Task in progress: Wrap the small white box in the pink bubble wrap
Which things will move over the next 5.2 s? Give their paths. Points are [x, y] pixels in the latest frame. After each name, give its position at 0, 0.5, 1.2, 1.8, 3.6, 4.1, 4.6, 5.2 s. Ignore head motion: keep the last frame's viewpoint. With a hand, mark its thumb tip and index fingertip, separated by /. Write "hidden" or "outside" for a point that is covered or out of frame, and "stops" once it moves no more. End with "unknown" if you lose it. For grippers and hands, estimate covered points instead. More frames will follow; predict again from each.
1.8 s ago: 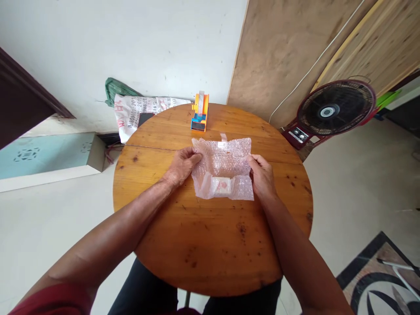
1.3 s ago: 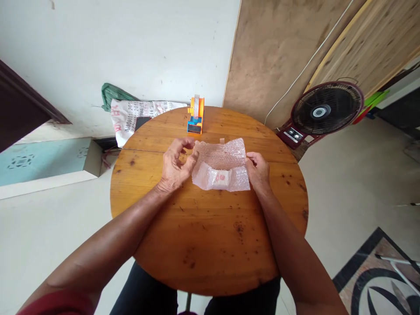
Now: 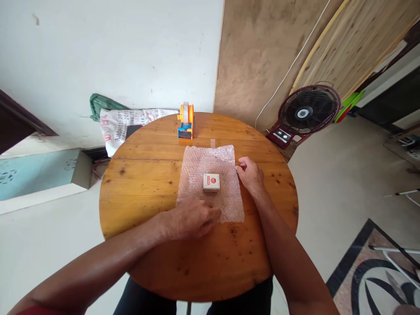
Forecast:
pink bubble wrap sheet: [210, 183] [208, 181] [203, 178] [209, 183] [203, 176] [211, 185] [207, 181] [206, 183]
left hand: [212, 222]/[212, 222] [222, 214]/[221, 215] [221, 207]/[236, 208] [219, 216]/[231, 207] [218, 201]/[218, 195] [207, 189]/[212, 175] [205, 189]/[204, 171] [204, 184]/[204, 173]
right hand: [239, 167]/[238, 162] [240, 165]/[239, 162] [212, 195]/[200, 188] [226, 176]/[219, 170] [204, 190]/[196, 183] [222, 172]/[223, 160] [222, 172]/[224, 160] [220, 173]/[221, 163]

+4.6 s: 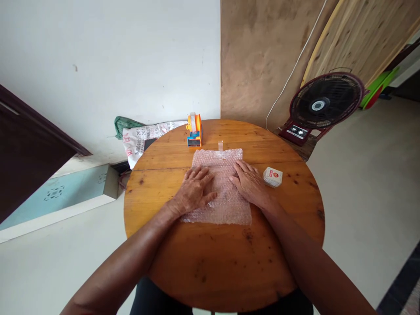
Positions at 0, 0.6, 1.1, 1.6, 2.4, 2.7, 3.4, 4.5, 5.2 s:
left hand: [216, 195]/[214, 176] [215, 189]/[213, 178] [230, 182]/[228, 167] [230, 183]/[228, 168] [216, 171]/[211, 160] [215, 170]/[207, 158] [216, 172]/[207, 157] [245, 229]/[247, 205] [229, 207]/[223, 185]
right hand: [232, 175]/[234, 164] [230, 178]/[231, 167] [232, 174]/[231, 167] [232, 174]/[230, 167] [226, 169]/[229, 158] [226, 169]/[232, 157] [225, 168]/[233, 156] [227, 167]/[232, 156] [229, 166]/[231, 157]

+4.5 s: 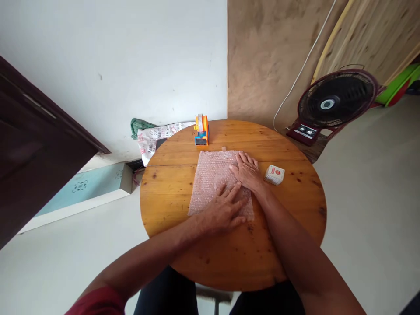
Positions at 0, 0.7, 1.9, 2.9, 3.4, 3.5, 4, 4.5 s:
small white box: [275, 175] [275, 175] [275, 175] [274, 175] [274, 175] [265, 175] [208, 181] [231, 169]
left hand: [246, 220]/[249, 199] [232, 200]/[227, 181] [233, 202]/[227, 177] [241, 220]/[245, 193] [240, 220]/[244, 194] [241, 220]/[244, 194] [240, 218]/[242, 196] [217, 185]/[226, 183]
right hand: [231, 165]/[236, 154] [233, 163]/[235, 155] [243, 169]/[241, 161] [251, 169]/[251, 158] [273, 178]/[274, 166] unknown

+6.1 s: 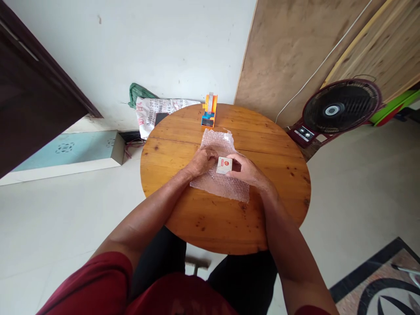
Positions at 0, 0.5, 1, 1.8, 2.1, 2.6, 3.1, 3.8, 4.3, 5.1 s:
pink bubble wrap sheet: [220, 167] [220, 166] [221, 166] [224, 167] [226, 164] [229, 158] [225, 158] [227, 158] [225, 156] [224, 156]
left hand: [213, 159]/[218, 163] [212, 159]/[217, 164] [212, 157]/[218, 159] [213, 197]/[219, 188] [216, 183]/[218, 183] [224, 161]/[220, 161] [227, 162]/[221, 163] [229, 163]/[221, 165] [230, 164]/[219, 161] [228, 162]/[221, 157]
right hand: [228, 174]/[224, 162] [228, 174]/[224, 161] [232, 170]/[229, 157] [235, 159]/[230, 157] [238, 156]/[231, 159] [248, 148]/[235, 154] [236, 166]/[233, 158] [235, 163]/[237, 165] [235, 162]/[236, 162] [228, 165]/[224, 165]

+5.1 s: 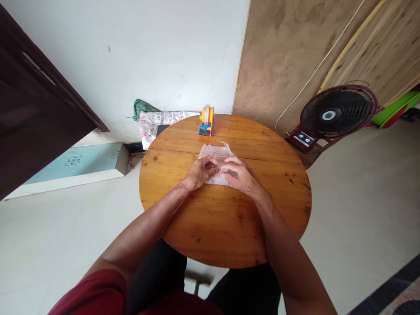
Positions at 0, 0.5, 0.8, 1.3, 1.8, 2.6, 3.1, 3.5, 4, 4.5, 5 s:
pink bubble wrap sheet: [219, 164] [217, 166] [215, 168] [217, 167] [220, 166] [224, 166] [226, 167] [230, 167] [228, 166] stops
left hand: [223, 170]/[216, 166] [211, 171]/[208, 168] [203, 174]/[192, 168] [212, 176]/[201, 178] [218, 173]/[215, 174] [226, 170]/[218, 170] [220, 175]/[224, 176] [222, 175]/[223, 178] [223, 177]/[227, 175] stops
right hand: [223, 173]/[219, 173] [223, 174]/[219, 174] [224, 174]/[221, 176] [224, 174]/[220, 174] [223, 173]/[220, 173] [222, 175]/[219, 173] [222, 176]/[222, 168] [231, 177]/[228, 168] [236, 173]/[239, 179] [236, 173]/[240, 177] [233, 170]/[240, 167]

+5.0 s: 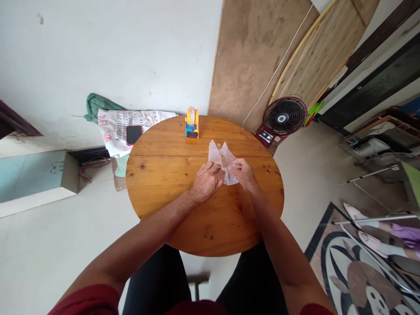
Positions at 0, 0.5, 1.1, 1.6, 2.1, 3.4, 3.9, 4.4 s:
left hand: [223, 177]/[224, 175] [222, 177]/[225, 174] [219, 178]/[222, 164] [224, 171]/[216, 174] [227, 169]/[215, 175] [222, 173]/[216, 171] stops
right hand: [229, 168]/[233, 164] [224, 164]/[227, 151] [225, 174]/[231, 156] [223, 159]/[224, 152] [224, 159]/[219, 154] [230, 152]/[232, 159] [227, 159]/[223, 159] [224, 160]/[221, 162]

